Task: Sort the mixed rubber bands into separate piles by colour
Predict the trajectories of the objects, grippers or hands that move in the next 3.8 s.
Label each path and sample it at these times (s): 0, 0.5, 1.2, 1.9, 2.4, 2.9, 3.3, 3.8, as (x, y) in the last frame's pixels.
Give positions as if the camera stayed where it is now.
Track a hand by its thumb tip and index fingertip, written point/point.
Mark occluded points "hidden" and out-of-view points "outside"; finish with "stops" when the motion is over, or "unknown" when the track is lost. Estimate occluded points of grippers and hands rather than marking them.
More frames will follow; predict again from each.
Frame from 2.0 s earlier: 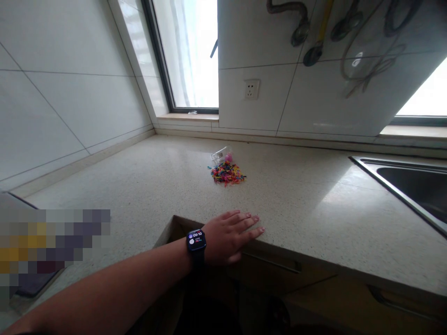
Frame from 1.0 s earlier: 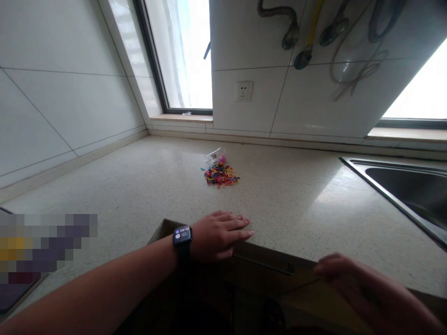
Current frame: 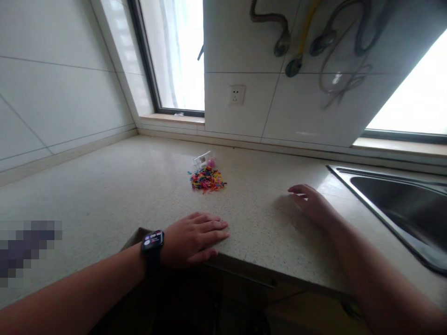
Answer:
left hand: (216, 255)/(233, 237) (262, 228)/(268, 215) (257, 231)/(270, 214) (248, 239)/(263, 221) (264, 203)/(267, 204) (262, 208)/(263, 209) stops
right hand: (294, 195)/(290, 193) (294, 196)/(287, 195) (282, 218)/(274, 199) (281, 216)/(274, 200) (283, 187)/(276, 187) (279, 193)/(274, 195) stops

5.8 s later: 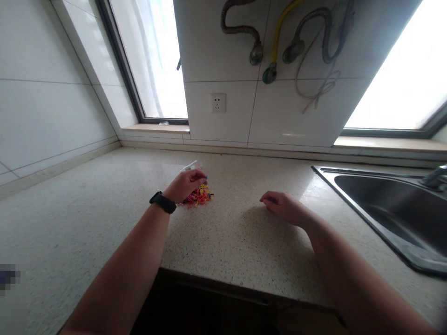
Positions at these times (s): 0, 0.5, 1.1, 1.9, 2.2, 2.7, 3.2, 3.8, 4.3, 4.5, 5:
blue rubber band: (205, 178) (220, 182) (245, 202) (263, 200) (264, 201) (265, 204) stops
blue rubber band: hidden (218, 188) (227, 196) (239, 206) (238, 207) (238, 206) (240, 208) (242, 210) (269, 198) stops
left hand: (205, 180)/(206, 180) (218, 183)/(220, 183) (242, 208)/(244, 203) (239, 211)/(241, 204) (238, 209)/(240, 203) (238, 209)/(240, 204) (240, 211)/(243, 204) (244, 212)/(244, 195) (238, 203)/(239, 195) (238, 202)/(238, 198) (237, 201)/(238, 199)
right hand: (264, 201)/(261, 204) (261, 202)/(258, 204) (246, 205)/(245, 200) (266, 198)/(266, 198) (269, 201)/(268, 200) (270, 204)/(267, 204) (270, 198)/(269, 198) (245, 214)/(242, 209) (269, 196)/(267, 195) (269, 196)/(269, 195) (271, 198)/(271, 200)

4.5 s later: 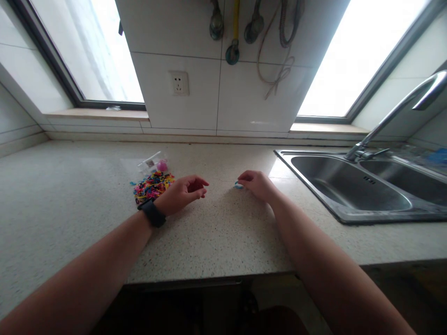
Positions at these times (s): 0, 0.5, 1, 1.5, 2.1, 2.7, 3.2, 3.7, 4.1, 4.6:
blue rubber band: hidden hidden hidden hidden hidden hidden hidden (199, 181) (211, 188) (212, 200)
pale pink rubber band: hidden hidden hidden hidden hidden hidden hidden (200, 181) (210, 186) (212, 198)
yellow rubber band: hidden hidden hidden hidden hidden hidden hidden (194, 190) (204, 196) (203, 205)
left hand: (206, 192)/(208, 187) (205, 191)/(207, 189) (177, 170)/(180, 169) (171, 184)/(174, 180) (171, 183)/(171, 179) (169, 180)/(172, 179) (166, 171)/(168, 169) (198, 182)/(200, 180) (209, 190)/(210, 188) (210, 200)/(213, 198)
right hand: (239, 181)/(238, 181) (240, 183)/(240, 185) (241, 175)/(240, 179) (240, 177)/(238, 182) (238, 180)/(236, 184) (237, 181)/(236, 185) (237, 181)/(236, 186) (229, 182)/(227, 184) (216, 191)/(213, 186) (213, 198)/(214, 198)

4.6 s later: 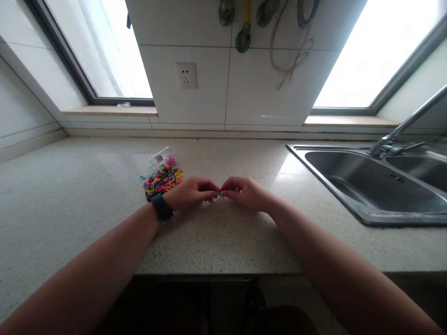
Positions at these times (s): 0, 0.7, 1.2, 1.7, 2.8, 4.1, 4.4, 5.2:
blue rubber band: (221, 195) (221, 188) (219, 197) (219, 197) (222, 215) hidden hidden hidden
pale pink rubber band: (221, 194) (223, 186) (229, 183) (234, 182) (229, 184) stops
yellow rubber band: (211, 200) (212, 194) (211, 194) (210, 196) (209, 194) (219, 192) stops
left hand: (218, 196)/(221, 194) (220, 189)/(222, 186) (219, 189)/(220, 187) (218, 191)/(220, 189) (218, 191)/(219, 189) (222, 189)/(222, 189) stops
right hand: (222, 193)/(222, 193) (222, 189)/(225, 189) (229, 180)/(232, 180) (235, 180)/(236, 181) (224, 217)/(221, 214) (223, 194)/(224, 182) (219, 197)/(223, 188) (223, 190)/(220, 189)

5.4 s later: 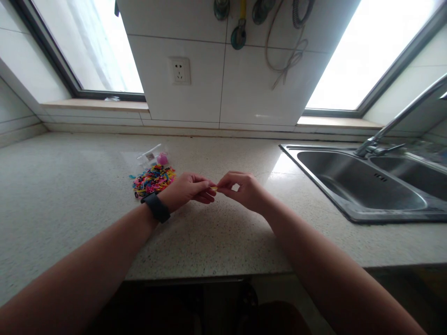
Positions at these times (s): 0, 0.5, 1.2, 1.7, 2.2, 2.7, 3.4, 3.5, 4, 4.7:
yellow rubber band: (214, 189) (240, 199) stops
bright pink rubber band: hidden hidden hidden hidden hidden hidden (186, 173) (190, 175) (215, 186) (229, 175)
left hand: (215, 184)/(216, 189) (211, 183)/(213, 187) (206, 180)/(210, 184) (165, 159)/(167, 159) (167, 181)/(169, 177) (165, 177)/(166, 178) (185, 175)/(188, 171) (190, 177)/(192, 173) (214, 189)/(216, 180) (207, 183)/(210, 181)
right hand: (219, 190)/(219, 190) (240, 198)/(240, 198) (240, 192)/(240, 194) (238, 182)/(240, 186) (238, 184)/(239, 188) (238, 184)/(239, 189) (234, 185)/(236, 190) (235, 184)/(236, 188) (217, 191)/(215, 186) (230, 175)/(230, 175)

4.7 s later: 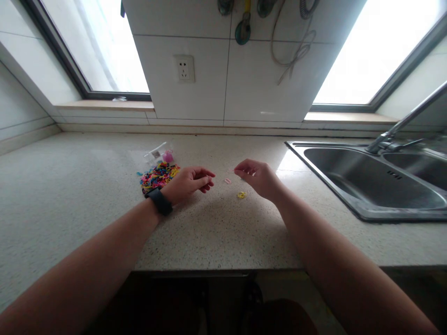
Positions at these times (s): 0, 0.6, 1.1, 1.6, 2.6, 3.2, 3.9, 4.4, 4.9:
bright pink rubber band: (234, 172) (212, 182) (208, 183) stops
reddish pink rubber band: hidden hidden hidden hidden hidden hidden (178, 166) (178, 163) (200, 165)
left hand: (212, 180)/(214, 178) (143, 132)/(163, 143) (141, 133)/(159, 145) (174, 151)/(179, 159) (172, 151)/(176, 159) (182, 176)/(184, 171) (178, 164)/(179, 168) (178, 157)/(179, 163) (200, 165)/(201, 169)
right hand: (235, 172)/(235, 172) (211, 181)/(214, 183) (215, 181)/(215, 180) (231, 178)/(225, 174) (254, 160)/(249, 160) (249, 164)/(245, 164) (247, 166)/(243, 166) (246, 166)/(242, 166) (223, 175)/(221, 174)

